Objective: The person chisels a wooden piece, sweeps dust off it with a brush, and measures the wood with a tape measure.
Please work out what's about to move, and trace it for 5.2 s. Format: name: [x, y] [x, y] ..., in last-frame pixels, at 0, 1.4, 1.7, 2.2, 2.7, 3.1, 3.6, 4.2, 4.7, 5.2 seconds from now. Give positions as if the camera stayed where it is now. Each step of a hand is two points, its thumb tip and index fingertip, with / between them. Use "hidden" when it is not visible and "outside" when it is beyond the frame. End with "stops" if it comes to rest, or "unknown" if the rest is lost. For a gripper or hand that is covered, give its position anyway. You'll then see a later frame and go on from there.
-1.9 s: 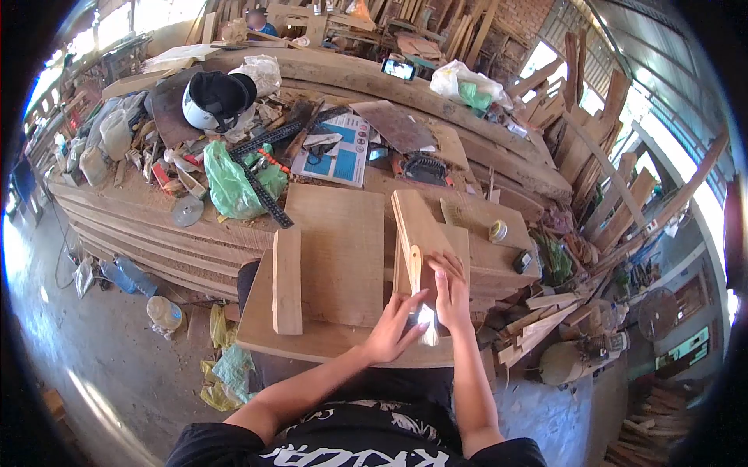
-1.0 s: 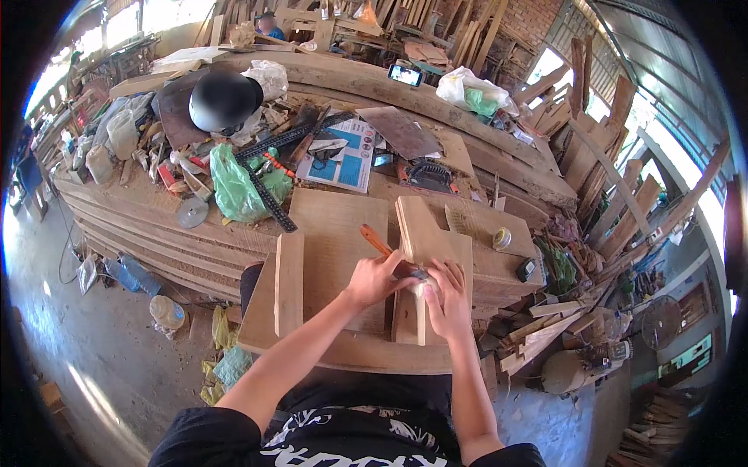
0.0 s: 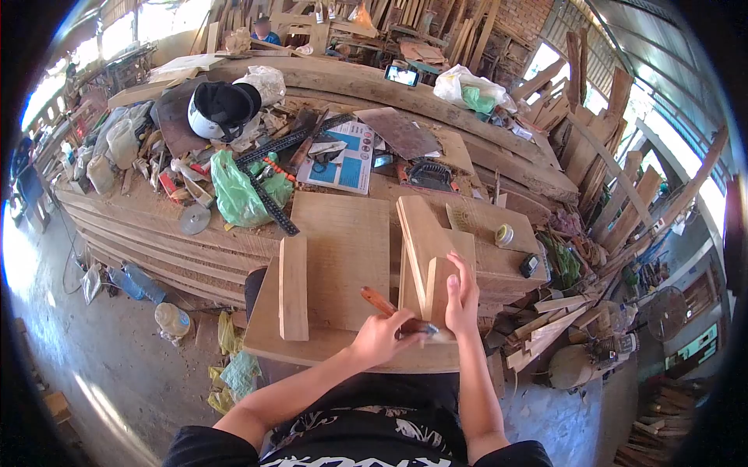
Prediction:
paintbrush with orange handle: [400, 318] [391, 262] [372, 286] [386, 277] [344, 204] [342, 219] stops
carved wooden block: [441, 294] [431, 310] [437, 307] [440, 292] [432, 293] [432, 294] [444, 284] [436, 259] [441, 254] [442, 256]
clear and yellow tape measure: [504, 235] [504, 235] [504, 235] [504, 235] [504, 235] [504, 235] [502, 234] [500, 233] [457, 224] [445, 235]
left hand: [421, 336]/[411, 318] [404, 274]/[396, 262] [392, 296]/[382, 284] [404, 279]/[392, 272] [367, 197]/[343, 192] [408, 265]/[387, 234] [438, 309]/[426, 253] [440, 286]/[421, 241] [445, 281]/[413, 230] [442, 282]/[431, 231]
right hand: [450, 275]/[451, 256] [405, 310]/[432, 262] [418, 302]/[434, 258] [424, 261]/[430, 249] [429, 260]/[432, 257] [432, 261]/[434, 257] [482, 232]/[489, 219] [495, 236]/[500, 223] [455, 238]/[457, 214] [443, 247]/[445, 218]

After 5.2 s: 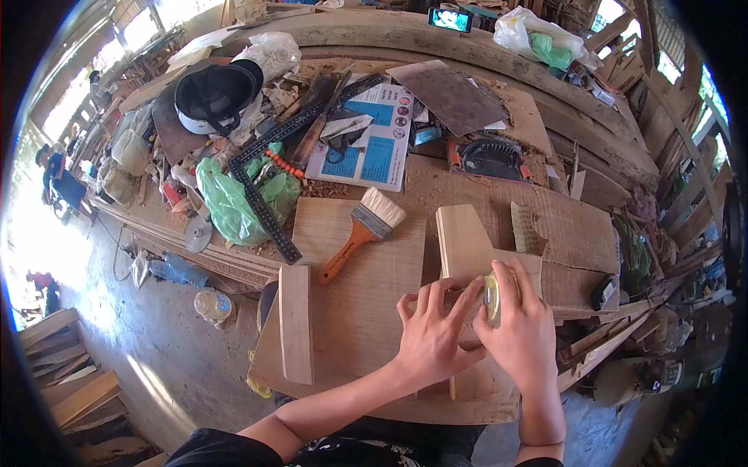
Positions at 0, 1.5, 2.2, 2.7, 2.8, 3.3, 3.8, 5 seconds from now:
carved wooden block: [486, 315] [499, 309] [501, 310] [499, 311] stops
clear and yellow tape measure: [492, 300] [496, 342] [500, 389] [495, 399] [493, 401] [487, 390] [487, 381] [488, 377]
left hand: [479, 348]/[476, 278] [473, 346]/[495, 276] [478, 352]/[492, 276] [477, 352]/[495, 276] [478, 351]/[492, 275] [478, 353]/[501, 276] [464, 337]/[500, 278] [469, 334]/[501, 275]
right hand: [489, 308]/[499, 264] [490, 356]/[498, 314] [491, 398]/[503, 367] [485, 404]/[499, 375] [484, 409]/[498, 378] [475, 396]/[493, 369] [474, 386]/[492, 358] [474, 380]/[498, 357]

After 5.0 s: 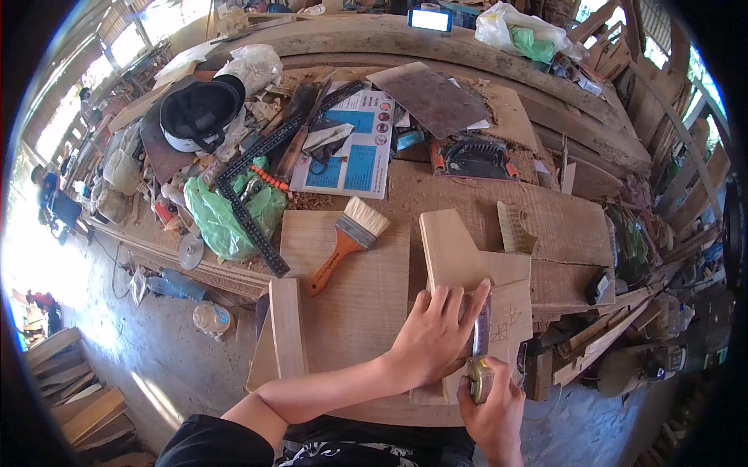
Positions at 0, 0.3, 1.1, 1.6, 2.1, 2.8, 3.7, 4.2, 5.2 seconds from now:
carved wooden block: [484, 319] [484, 316] [487, 310] [479, 300] [480, 323] [460, 334] [461, 333] [467, 327] hidden
clear and yellow tape measure: [479, 379] [481, 379] [482, 370] [486, 365] [485, 372] [452, 371] [463, 355] [478, 345] hidden
left hand: [457, 338]/[485, 279] [458, 327]/[484, 279] [454, 330]/[480, 276] [453, 355]/[485, 327] [479, 356]/[471, 338] [405, 396]/[389, 401] [424, 394]/[423, 396] [438, 373]/[431, 376] [421, 352]/[427, 348]
right hand: [464, 383]/[486, 360] [467, 383]/[487, 360] [461, 376]/[489, 350] [460, 372]/[498, 345] [460, 377]/[496, 354] [450, 366]/[448, 355] [468, 359]/[456, 343] [484, 352]/[470, 333] [479, 351]/[469, 328]

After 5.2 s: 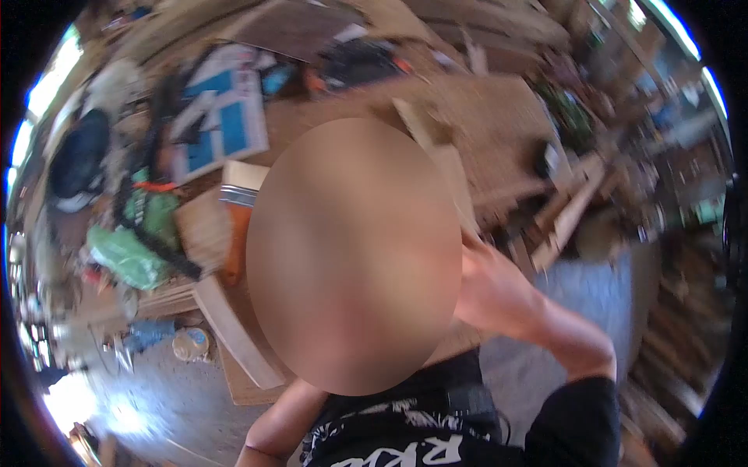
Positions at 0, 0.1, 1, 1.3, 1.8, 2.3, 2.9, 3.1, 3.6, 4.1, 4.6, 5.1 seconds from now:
carved wooden block: hidden hidden hidden hidden hidden [362, 187] [361, 193] [361, 193] [350, 203] [356, 201] [359, 201] [369, 210]
clear and yellow tape measure: hidden hidden hidden hidden hidden [365, 191] [351, 198] [356, 201] [451, 127] [446, 128] [449, 131] [460, 169]
left hand: [361, 303]/[370, 293] [351, 296]/[361, 287] [281, 235]/[296, 228] [283, 236]/[297, 218] [309, 234]/[310, 219] [322, 217]/[339, 217] [334, 230]/[342, 221] [343, 234]/[346, 220] [331, 241]/[336, 228] [344, 245]/[342, 224] [337, 239]/[337, 214] [333, 245]/[301, 205]
right hand: [426, 281]/[399, 260] [430, 273]/[397, 252] [443, 191]/[439, 168] [446, 184]/[440, 165] [463, 156]/[452, 130] [345, 248]/[348, 150] [331, 221]/[343, 153] [336, 229]/[345, 158] [437, 131]/[455, 89] [419, 136]/[443, 94] [417, 134]/[449, 96] [460, 188]/[463, 137]

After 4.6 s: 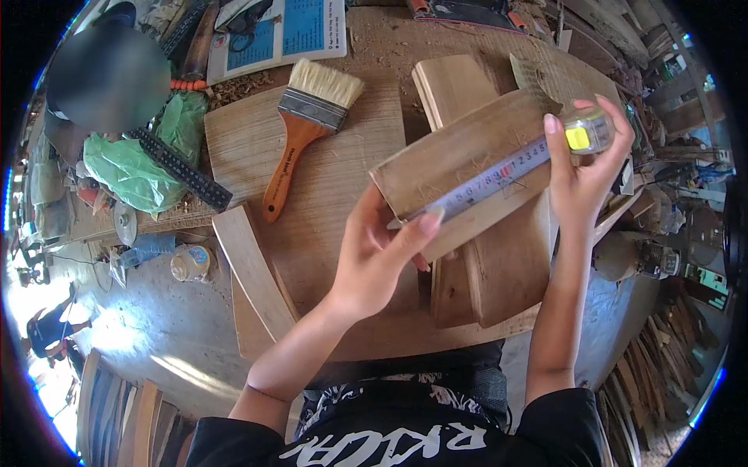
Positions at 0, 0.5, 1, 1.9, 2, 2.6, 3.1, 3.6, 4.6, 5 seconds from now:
carved wooden block: [470, 173] [474, 186] [485, 203] [508, 197] [511, 198] [525, 198] [525, 199] [525, 199] [525, 223] [532, 233]
clear and yellow tape measure: [586, 131] [583, 178] [556, 240] [573, 228] [565, 238] [524, 256] [523, 270] [451, 194] [437, 210] [460, 240]
left hand: [436, 218]/[425, 175] [427, 223]/[383, 152] [444, 259]/[396, 180] [477, 285]/[454, 224] [476, 292]/[461, 227] [500, 287]/[528, 232] [525, 304]/[526, 236] [438, 166]/[426, 191] [430, 195]/[423, 201] [457, 239]/[450, 222]
right hand: [548, 116]/[596, 94] [574, 197]/[602, 148] [544, 256]/[578, 226] [566, 241]/[578, 228] [546, 251]/[575, 238] [511, 266]/[552, 237] [565, 248]/[554, 237] [572, 196]/[557, 209] [539, 219]/[553, 203] [547, 234]/[557, 212]

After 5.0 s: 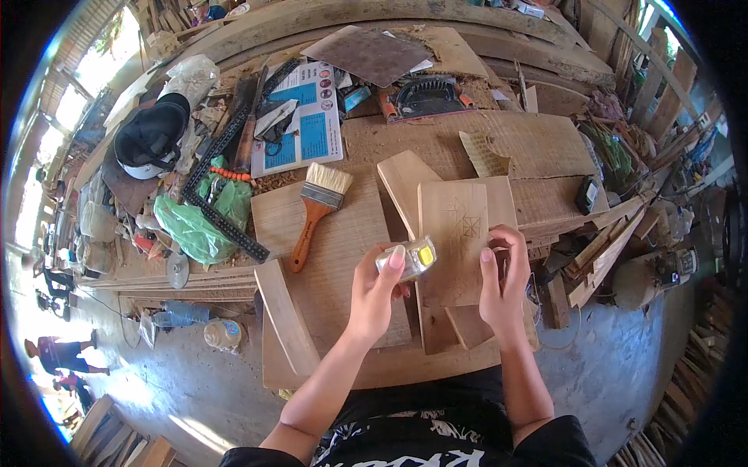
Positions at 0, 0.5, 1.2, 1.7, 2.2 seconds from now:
carved wooden block: [455, 243] [456, 261] [457, 259] [456, 259] hidden
clear and yellow tape measure: [409, 259] [375, 244] [370, 136] [376, 147] [376, 147]
left hand: [395, 250]/[407, 253] [390, 262]/[358, 235] [388, 150]/[349, 128] [368, 160]/[360, 136] [375, 149]/[360, 131]
right hand: [484, 249]/[493, 233] [442, 303]/[457, 262] [444, 298]/[457, 263] [446, 297]/[458, 263] unknown

